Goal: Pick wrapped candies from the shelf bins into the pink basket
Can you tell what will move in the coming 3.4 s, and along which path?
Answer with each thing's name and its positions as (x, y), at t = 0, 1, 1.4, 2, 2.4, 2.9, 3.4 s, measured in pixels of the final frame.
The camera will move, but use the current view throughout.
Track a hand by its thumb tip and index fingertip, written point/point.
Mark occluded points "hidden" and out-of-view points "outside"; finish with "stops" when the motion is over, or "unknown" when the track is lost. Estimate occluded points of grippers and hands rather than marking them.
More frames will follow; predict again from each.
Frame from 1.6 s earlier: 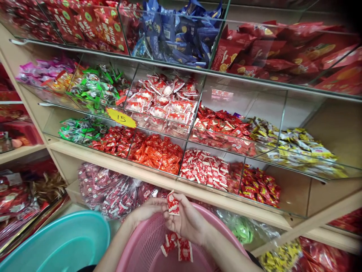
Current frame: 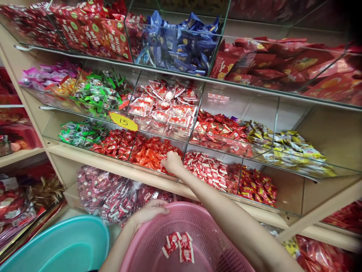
pink plastic basket: (186, 246) (188, 249) (187, 264) (191, 267) stops
handful of red-and-white wrapped candies: hidden (202, 227) (201, 232) (199, 221) (192, 226) (185, 232) (186, 236)
left hand: (171, 212)/(173, 211) (173, 212)/(175, 208) (175, 212)/(178, 207) (179, 212)/(182, 208) stops
right hand: (162, 161)/(165, 159) (200, 213)/(194, 218) (201, 216)/(192, 220) (193, 227)/(189, 222) (184, 236)/(179, 235) (185, 233)/(180, 223) (183, 262)/(185, 259)

